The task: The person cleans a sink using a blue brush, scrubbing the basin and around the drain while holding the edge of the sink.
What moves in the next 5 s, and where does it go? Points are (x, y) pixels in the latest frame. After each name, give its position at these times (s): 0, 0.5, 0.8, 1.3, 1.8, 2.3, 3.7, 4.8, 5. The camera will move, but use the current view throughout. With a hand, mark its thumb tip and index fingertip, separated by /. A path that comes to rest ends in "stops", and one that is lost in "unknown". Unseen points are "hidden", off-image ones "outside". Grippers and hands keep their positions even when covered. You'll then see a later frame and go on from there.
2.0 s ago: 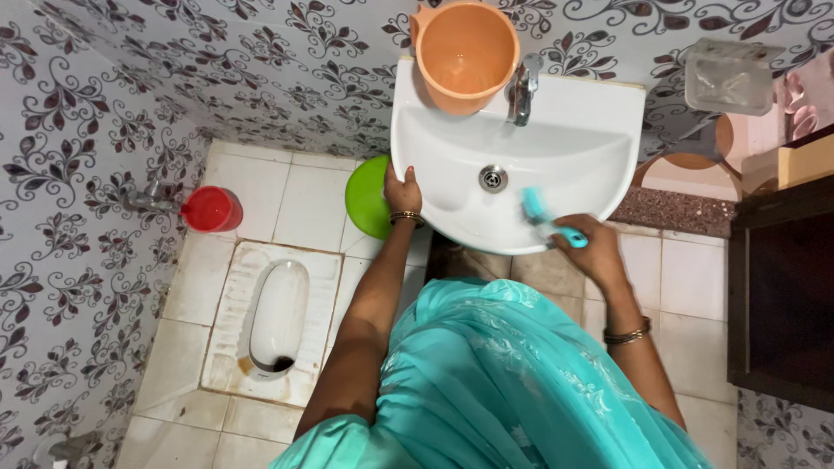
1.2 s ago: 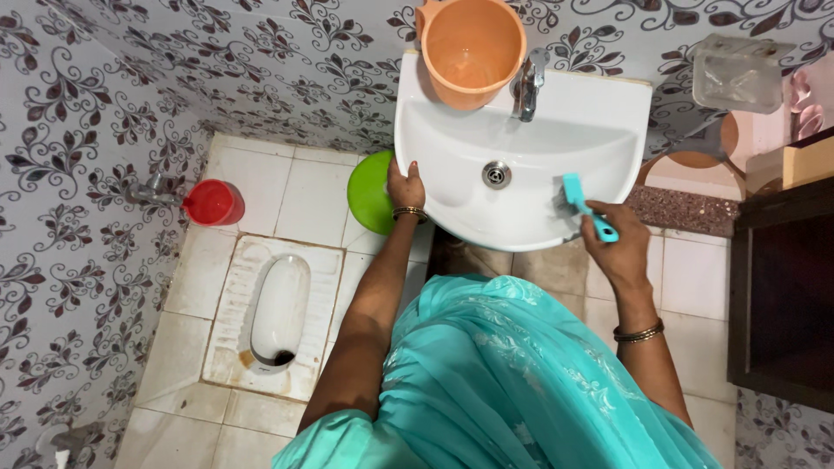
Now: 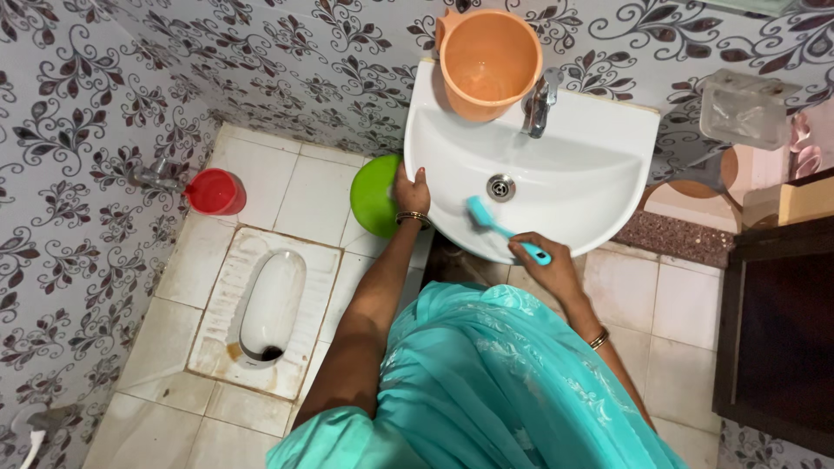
blue scrub brush: (504, 232) (492, 213) (554, 212) (479, 208) (516, 223) (616, 208) (583, 212) (487, 225) (575, 218)
right hand: (512, 247)/(513, 241) (497, 231)/(499, 224) (540, 230)/(548, 220) (491, 229)/(489, 221) (518, 241)/(522, 232) (603, 232)/(607, 224) (571, 233)/(579, 222) (501, 250)/(500, 237) (558, 245)/(568, 228)

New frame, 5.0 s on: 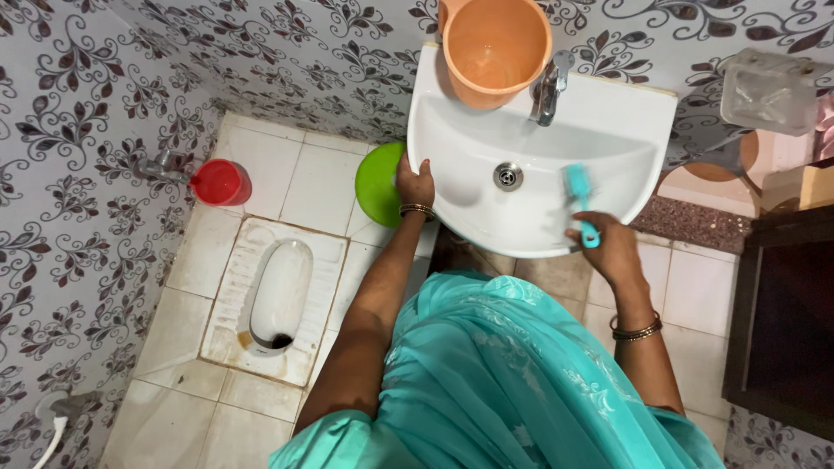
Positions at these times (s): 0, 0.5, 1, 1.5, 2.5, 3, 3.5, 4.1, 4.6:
blue scrub brush: (582, 206) (507, 223) (524, 227) (614, 202) (515, 64) (510, 70) (608, 134) (567, 206) (582, 201)
left hand: (426, 162)/(410, 148) (426, 157)/(411, 144) (427, 151)/(413, 139) (429, 143)/(394, 140) (422, 146)/(402, 132) (421, 145)/(402, 133) (427, 142)/(406, 128) (425, 154)/(407, 139) (423, 158)/(407, 140)
right hand: (564, 234)/(575, 217) (530, 247)/(527, 232) (537, 245)/(535, 232) (598, 225)/(615, 211) (519, 81)/(522, 66) (518, 87)/(523, 73) (636, 179)/(646, 166) (561, 224)/(564, 214) (569, 223)/(576, 216)

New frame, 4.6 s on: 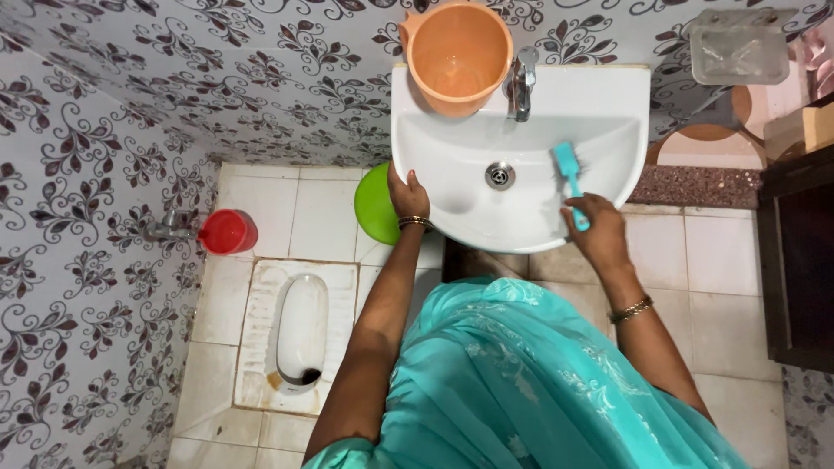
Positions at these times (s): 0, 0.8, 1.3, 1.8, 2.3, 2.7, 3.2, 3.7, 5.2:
blue scrub brush: (573, 186) (564, 182) (579, 194) (498, 219) (530, 220) (579, 189) (486, 212) (521, 204) (486, 207)
right hand: (564, 211)/(570, 203) (553, 207)/(560, 197) (572, 211)/(576, 203) (519, 231)/(517, 220) (532, 234)/(533, 224) (565, 214)/(568, 203) (500, 238)/(497, 228) (516, 229)/(518, 217) (494, 235)/(497, 224)

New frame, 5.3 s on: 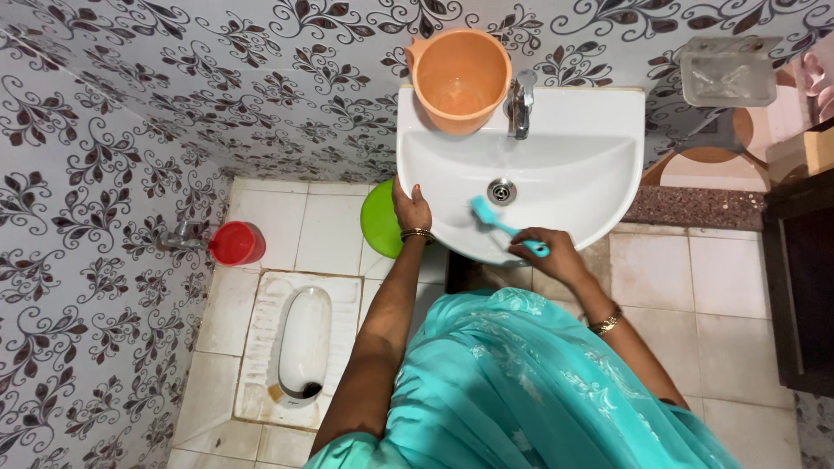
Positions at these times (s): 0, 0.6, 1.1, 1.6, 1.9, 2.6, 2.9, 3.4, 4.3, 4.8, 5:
blue scrub brush: (506, 228) (485, 231) (545, 227) (596, 212) (510, 244) (480, 230) (535, 213) (479, 216) (529, 207) (482, 217) (554, 207)
right hand: (513, 250)/(516, 241) (500, 256)/(501, 246) (546, 247)/(546, 238) (583, 234)/(585, 227) (517, 260)/(518, 252) (488, 247)/(489, 235) (524, 233)/(527, 225) (479, 234)/(484, 229) (519, 231)/(526, 224) (486, 234)/(491, 227) (537, 228)/(543, 220)

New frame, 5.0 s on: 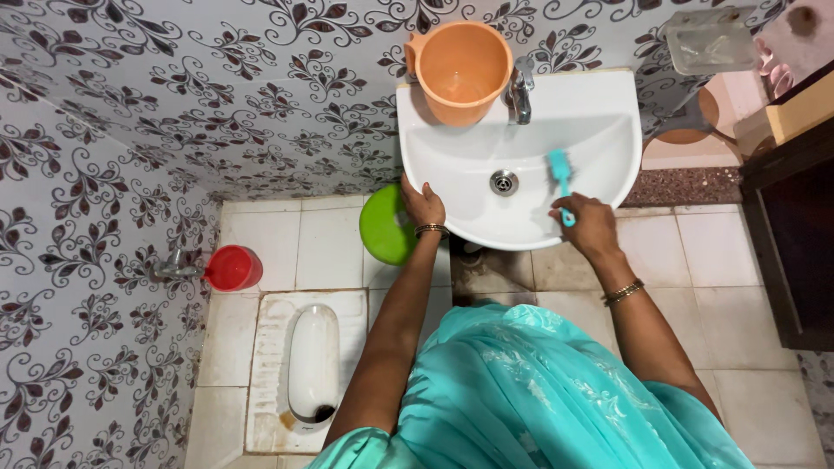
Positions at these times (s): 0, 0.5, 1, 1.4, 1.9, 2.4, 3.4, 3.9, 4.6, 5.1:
blue scrub brush: (564, 188) (492, 207) (505, 192) (564, 184) (488, 205) (518, 216) (547, 208) (493, 211) (494, 213) (521, 209)
right hand: (549, 211)/(554, 202) (498, 231)/(501, 223) (500, 211)/(504, 203) (550, 207)/(555, 201) (499, 222)/(500, 215) (517, 236)/(521, 225) (551, 221)/(554, 211) (509, 232)/(510, 223) (509, 233)/(508, 222) (526, 229)/(526, 220)

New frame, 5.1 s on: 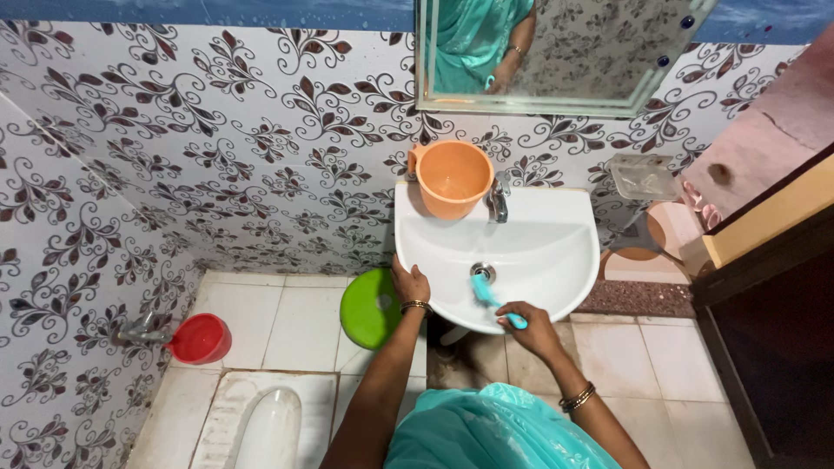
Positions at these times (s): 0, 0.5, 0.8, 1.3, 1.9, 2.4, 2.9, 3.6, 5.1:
blue scrub brush: (496, 302) (542, 287) (472, 303) (503, 303) (526, 295) (544, 285) (473, 300) (473, 299) (494, 294)
right hand: (501, 321)/(501, 313) (527, 311)/(534, 304) (482, 322)/(484, 314) (504, 324)/(506, 317) (517, 317)/(519, 308) (531, 309)/(533, 299) (482, 324)/(481, 314) (482, 316)/(481, 306) (498, 310)/(498, 304)

